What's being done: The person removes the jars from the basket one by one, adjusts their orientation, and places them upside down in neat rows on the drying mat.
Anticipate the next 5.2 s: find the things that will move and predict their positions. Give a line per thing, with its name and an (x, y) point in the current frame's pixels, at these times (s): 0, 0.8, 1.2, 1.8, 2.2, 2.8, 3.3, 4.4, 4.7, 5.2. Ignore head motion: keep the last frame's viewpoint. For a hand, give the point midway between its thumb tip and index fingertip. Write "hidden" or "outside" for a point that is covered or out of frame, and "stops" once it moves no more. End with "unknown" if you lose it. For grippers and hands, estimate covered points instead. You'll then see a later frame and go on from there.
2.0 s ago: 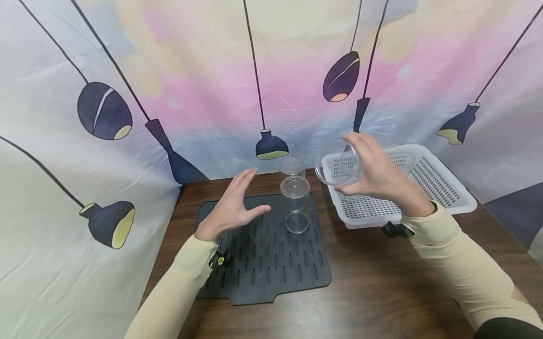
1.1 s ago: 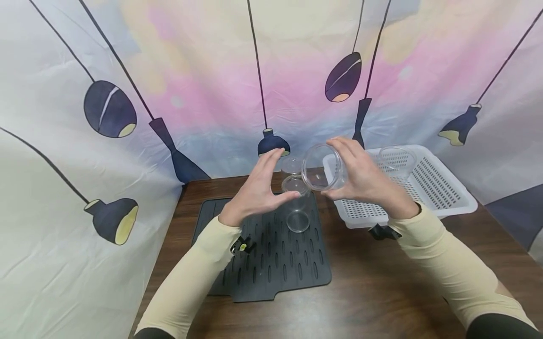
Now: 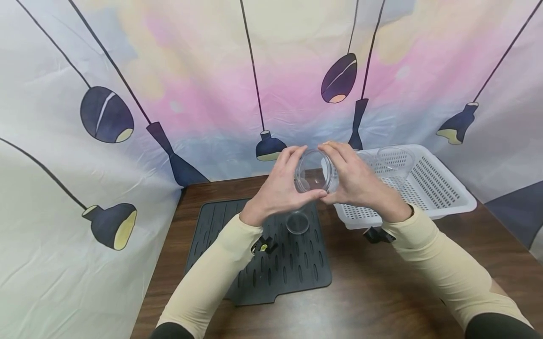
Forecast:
clear plastic jar: (327, 173) (328, 173) (329, 172) (332, 172) (333, 171) (334, 169) (334, 169) (348, 172) (345, 177) (336, 186)
left hand: (311, 169) (313, 170) (310, 170) (306, 169) (305, 168) (305, 168) (306, 168) (260, 171) (250, 185) (242, 200)
right hand: (313, 173) (313, 174) (319, 169) (353, 147) (358, 148) (357, 153) (357, 156) (369, 151) (362, 156) (354, 161)

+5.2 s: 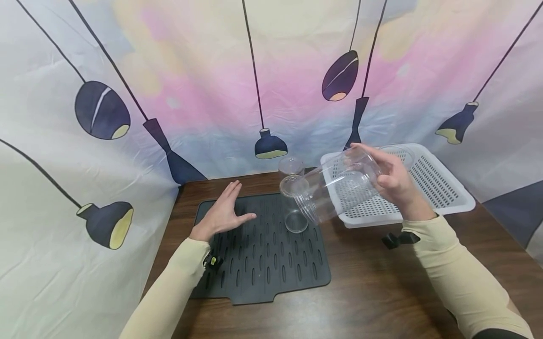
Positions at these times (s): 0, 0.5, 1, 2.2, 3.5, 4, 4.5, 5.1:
clear plastic jar: (338, 186) (326, 199) (322, 214) (310, 228) (302, 240) stops
left hand: (241, 198) (237, 213) (238, 220) (239, 227) unknown
right hand: (356, 160) (341, 177) (323, 196) (302, 220) (288, 231) (286, 234) stops

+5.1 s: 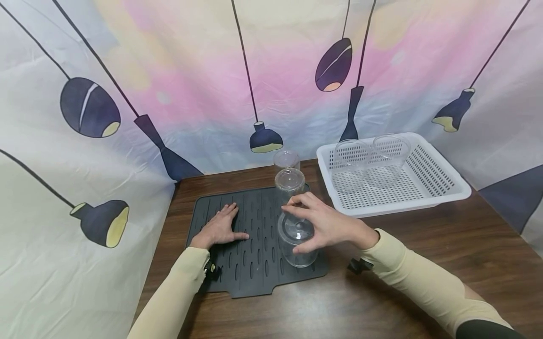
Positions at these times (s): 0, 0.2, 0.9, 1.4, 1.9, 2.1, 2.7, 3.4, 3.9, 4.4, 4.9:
right hand: (280, 231) (280, 231) (340, 167) (374, 142) (384, 140) (386, 140) (391, 138) (396, 139) (392, 143) (390, 149) (387, 154)

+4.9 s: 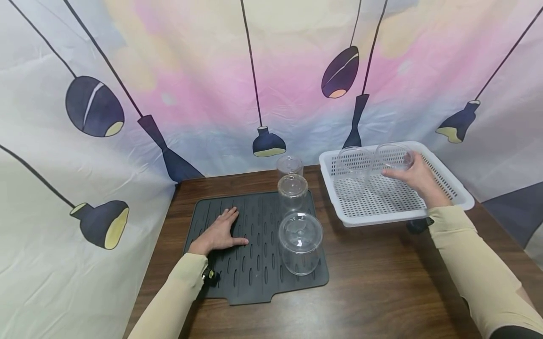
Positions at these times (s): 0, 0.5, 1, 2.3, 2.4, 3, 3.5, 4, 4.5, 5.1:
clear plastic jar: (389, 170) (392, 170) (396, 168) (394, 160) (393, 158) (382, 156) (375, 154) (363, 158) (351, 162) (337, 167)
right hand: (391, 162) (393, 160) (399, 156) (395, 146) (394, 146) (381, 142) (370, 144) (357, 150) (341, 159) (327, 165)

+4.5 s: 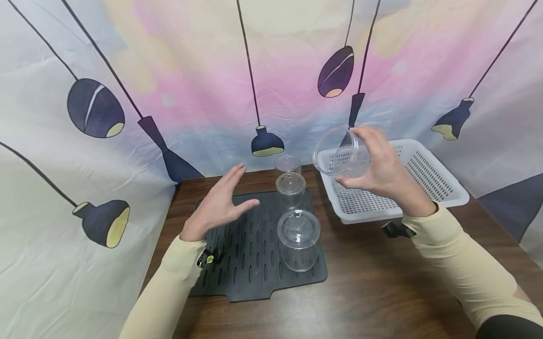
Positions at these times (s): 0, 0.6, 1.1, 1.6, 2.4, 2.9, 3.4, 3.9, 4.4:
clear plastic jar: (346, 159) (332, 163) (321, 168) (311, 172) (308, 173) (307, 173) (308, 173) (315, 173) (313, 172)
left hand: (245, 183) (257, 174) (267, 168) (281, 165) (291, 167) (291, 169) (290, 169) (286, 170) (284, 169)
right hand: (337, 156) (323, 162) (310, 168) (303, 173) (298, 175) (295, 176) (296, 176) (320, 157) (337, 146)

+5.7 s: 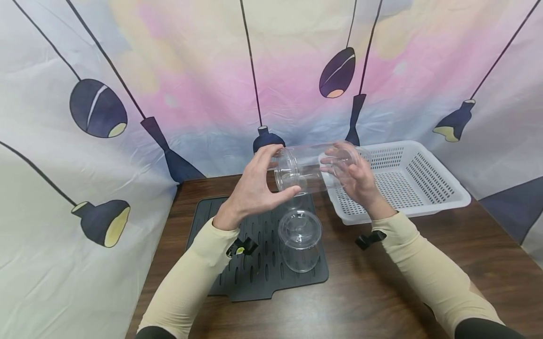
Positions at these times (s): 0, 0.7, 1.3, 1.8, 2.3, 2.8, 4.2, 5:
clear plastic jar: (316, 169) (316, 164) (316, 157) (311, 154) (301, 151) (287, 152) (270, 157) (258, 159)
left hand: (285, 167) (276, 167) (249, 180) (239, 196) (236, 210) (233, 225) (233, 237) unknown
right hand: (333, 154) (334, 149) (333, 140) (330, 136) (320, 131) (306, 131) (274, 138) (257, 142)

